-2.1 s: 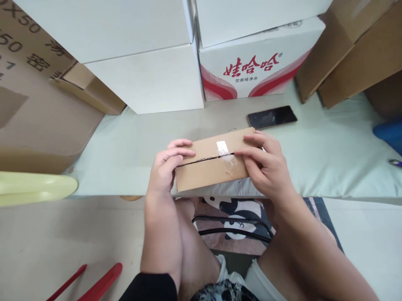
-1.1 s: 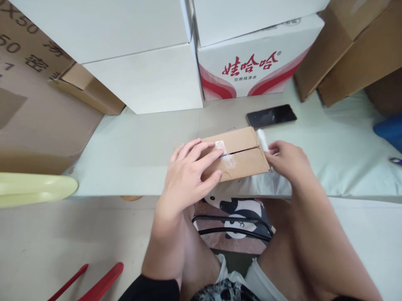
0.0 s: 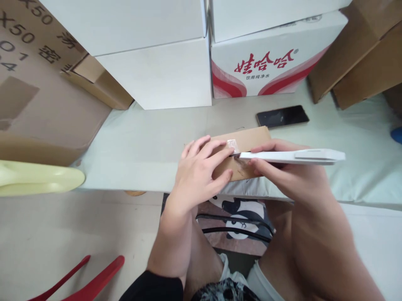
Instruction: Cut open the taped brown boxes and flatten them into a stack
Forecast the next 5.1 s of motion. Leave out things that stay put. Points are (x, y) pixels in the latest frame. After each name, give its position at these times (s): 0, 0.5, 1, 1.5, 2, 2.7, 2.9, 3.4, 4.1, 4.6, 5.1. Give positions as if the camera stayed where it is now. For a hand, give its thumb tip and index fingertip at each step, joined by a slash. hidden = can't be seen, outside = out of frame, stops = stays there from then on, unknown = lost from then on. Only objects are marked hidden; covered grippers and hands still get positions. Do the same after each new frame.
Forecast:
white utility knife: (289, 156) (285, 156) (283, 152) (289, 151) (287, 153) (282, 155) (286, 153) (299, 151) (287, 165) (279, 174) (279, 174)
left hand: (228, 168)/(233, 151) (228, 168)/(232, 151) (228, 167)/(233, 151) (228, 167)/(232, 150) (228, 167)/(232, 150) (228, 167)/(232, 150) (228, 167)/(232, 150) (229, 167)/(232, 150) (227, 168)/(232, 151) (221, 162)/(227, 155) (180, 148)/(186, 154)
right hand: (250, 158)/(250, 157) (248, 156)/(248, 157) (246, 153)/(249, 160) (251, 151)/(257, 159) (250, 151)/(252, 157) (248, 154)/(250, 159) (253, 152)/(256, 160) (260, 150)/(265, 157) (259, 160)/(266, 158) (275, 139)/(269, 143) (280, 139)/(272, 144)

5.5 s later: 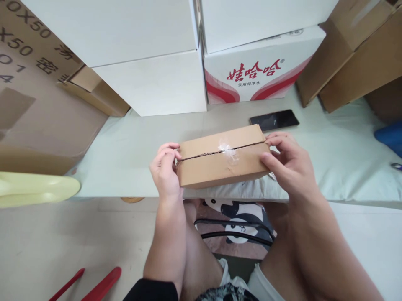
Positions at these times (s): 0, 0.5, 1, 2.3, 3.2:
left hand: (173, 154)/(180, 162) (174, 151)/(181, 150) (179, 160)/(197, 162) (175, 159)/(195, 172) (175, 158)/(192, 171)
right hand: (259, 153)/(262, 150) (283, 146)/(267, 164) (268, 161)/(244, 165) (274, 156)/(248, 164) (278, 154)/(251, 161)

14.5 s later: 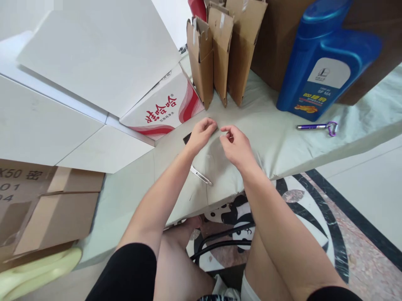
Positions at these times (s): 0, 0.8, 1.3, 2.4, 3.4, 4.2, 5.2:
open brown cardboard box: (55, 222) (55, 222) (55, 222) (55, 222) (100, 207) (141, 177) (155, 180)
left hand: (214, 124)/(215, 126) (164, 177)/(169, 178) (112, 199)/(116, 212) (93, 229)/(94, 241) (30, 276)/(52, 280) (112, 208)/(106, 194) (104, 206)/(111, 210)
right hand: (222, 137)/(219, 132) (186, 171)/(187, 167) (161, 205)/(160, 201) (78, 221)/(71, 221) (96, 219)/(98, 219) (134, 204)/(128, 208) (172, 165)/(174, 155)

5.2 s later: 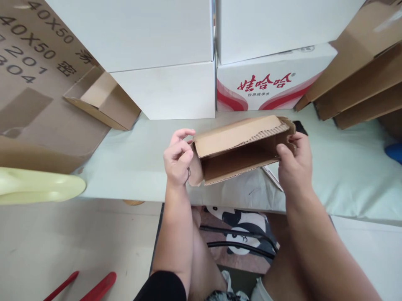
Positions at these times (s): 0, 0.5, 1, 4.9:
left hand: (193, 150)/(188, 158) (190, 146)/(196, 150) (179, 146)/(196, 136) (185, 135)/(194, 134)
right hand: (277, 146)/(282, 137) (276, 151)/(280, 137) (272, 153)/(278, 138) (263, 155)/(259, 145)

